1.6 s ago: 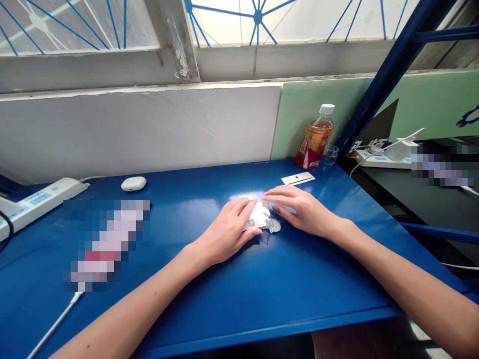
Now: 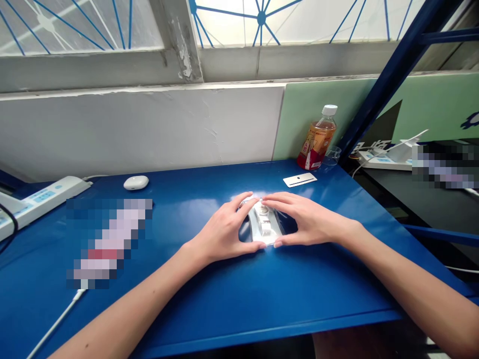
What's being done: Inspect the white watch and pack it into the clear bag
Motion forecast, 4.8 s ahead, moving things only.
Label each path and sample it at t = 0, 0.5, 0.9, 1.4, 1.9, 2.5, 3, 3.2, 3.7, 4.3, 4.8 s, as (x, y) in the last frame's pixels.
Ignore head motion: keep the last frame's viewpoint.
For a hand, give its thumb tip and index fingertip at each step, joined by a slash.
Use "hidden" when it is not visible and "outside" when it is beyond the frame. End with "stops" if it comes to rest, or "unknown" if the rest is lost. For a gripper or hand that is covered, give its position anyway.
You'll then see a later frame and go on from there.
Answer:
left hand: (263, 245)/(260, 199) (258, 228)/(255, 199) (263, 249)/(256, 200) (264, 249)/(258, 202) (266, 255)/(258, 201) (265, 252)/(256, 197) (260, 243)/(254, 199) (249, 223)/(251, 201) (258, 237)/(251, 205) (254, 239)/(246, 204) (252, 240)/(243, 204)
right hand: (276, 245)/(260, 206) (277, 249)/(262, 204) (280, 248)/(266, 197) (284, 249)/(268, 197) (280, 236)/(268, 197) (283, 243)/(268, 197) (280, 239)/(269, 200) (277, 221)/(283, 212) (282, 230)/(270, 199) (283, 234)/(273, 203) (285, 234)/(273, 203)

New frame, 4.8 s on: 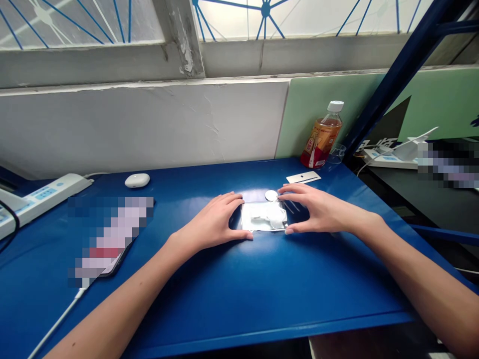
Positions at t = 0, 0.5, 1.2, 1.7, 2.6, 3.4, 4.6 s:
left hand: (255, 239)/(246, 202) (256, 240)/(248, 204) (257, 235)/(248, 203) (257, 229)/(260, 209) (254, 211)/(264, 203) (257, 238)/(257, 204) (256, 245)/(248, 208)
right hand: (289, 233)/(276, 201) (288, 232)/(276, 201) (288, 232)/(277, 199) (287, 230)/(276, 199) (282, 208)/(279, 206) (280, 221)/(270, 203) (281, 236)/(274, 203)

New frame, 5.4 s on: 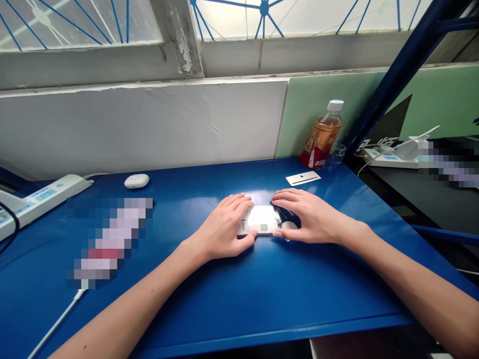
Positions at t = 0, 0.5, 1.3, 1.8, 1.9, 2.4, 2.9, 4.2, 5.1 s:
white wristwatch: hidden hidden hidden hidden hidden hidden (271, 215) (284, 213) (287, 186)
clear plastic bag with white card and round tag: (260, 220) (262, 219) (262, 219) (262, 219) (262, 219) (259, 217) (258, 217) (260, 216) (259, 206)
left hand: (255, 231)/(256, 210) (264, 232)/(265, 204) (264, 231)/(264, 205) (264, 230)/(262, 205) (262, 230)/(261, 205) (262, 233)/(253, 202) (263, 231)/(257, 206) (262, 230)/(254, 203) (258, 218)/(252, 196)
right hand: (275, 234)/(271, 207) (279, 216)/(266, 206) (280, 216)/(264, 214) (286, 211)/(269, 204) (286, 211)/(271, 209) (280, 215)/(272, 211) (275, 222)/(268, 213) (284, 222)/(278, 215) (295, 183)/(286, 181)

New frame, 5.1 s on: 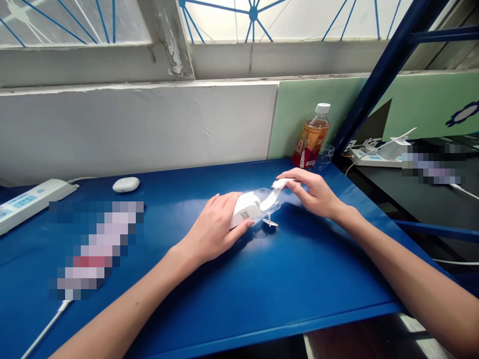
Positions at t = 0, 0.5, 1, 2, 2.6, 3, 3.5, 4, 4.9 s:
white wristwatch: (278, 186) (307, 175) (305, 174) (297, 190) (263, 171) (252, 179) (256, 181) (257, 178) (262, 177)
clear plastic bag with white card and round tag: (252, 207) (260, 216) (258, 221) (257, 223) (250, 219) stops
left hand: (251, 220)/(245, 198) (260, 233)/(253, 202) (260, 236)/(255, 206) (257, 226)/(264, 206) (267, 196)/(281, 214) (261, 201)/(274, 212) (260, 202)/(277, 215) (264, 202)/(279, 215) (272, 201)/(273, 206)
right hand: (286, 184)/(277, 182) (321, 154)/(313, 169) (311, 158)/(307, 169) (298, 176)/(289, 188) (264, 151)/(248, 162) (254, 162)/(230, 169) (254, 165)/(229, 171) (261, 158)/(231, 173) (258, 156)/(257, 164)

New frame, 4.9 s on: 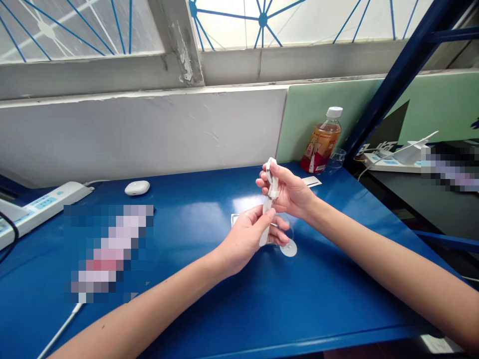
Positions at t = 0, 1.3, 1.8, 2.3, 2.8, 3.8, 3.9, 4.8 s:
white wristwatch: (272, 183) (272, 183) (269, 180) (269, 179) (270, 179) (268, 185) (266, 188) (273, 202)
left hand: (283, 209)/(283, 213) (275, 210)/(294, 219) (272, 206)/(290, 215) (275, 206)/(291, 223) (275, 207)/(292, 224) (261, 191)/(273, 187) (272, 201)/(276, 195) (293, 218)/(293, 224)
right hand: (268, 162)/(267, 170) (275, 155)/(241, 175) (281, 149)/(243, 173) (274, 154)/(242, 171) (275, 156)/(242, 170) (267, 165)/(253, 172) (262, 173)/(249, 179) (278, 147)/(238, 173)

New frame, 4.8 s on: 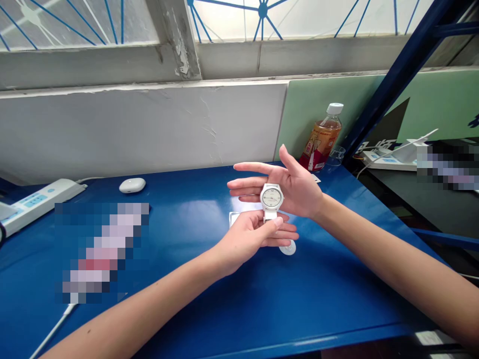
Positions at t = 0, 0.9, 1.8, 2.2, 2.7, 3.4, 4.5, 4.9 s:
white wristwatch: (272, 199) (257, 183) (291, 199) (291, 209) (281, 217) (272, 221) hidden hidden
left hand: (292, 216)/(292, 223) (269, 197)/(271, 203) (273, 239)/(269, 199) (263, 240)/(263, 209) (259, 240)/(260, 213) (262, 243)/(262, 216) stops
right hand: (278, 143)/(236, 170) (270, 154)/(251, 165) (291, 199)/(285, 199) (296, 205)/(291, 206) (278, 220)/(277, 215) (277, 227)/(272, 225) (283, 232)/(268, 234) (290, 216)/(286, 223)

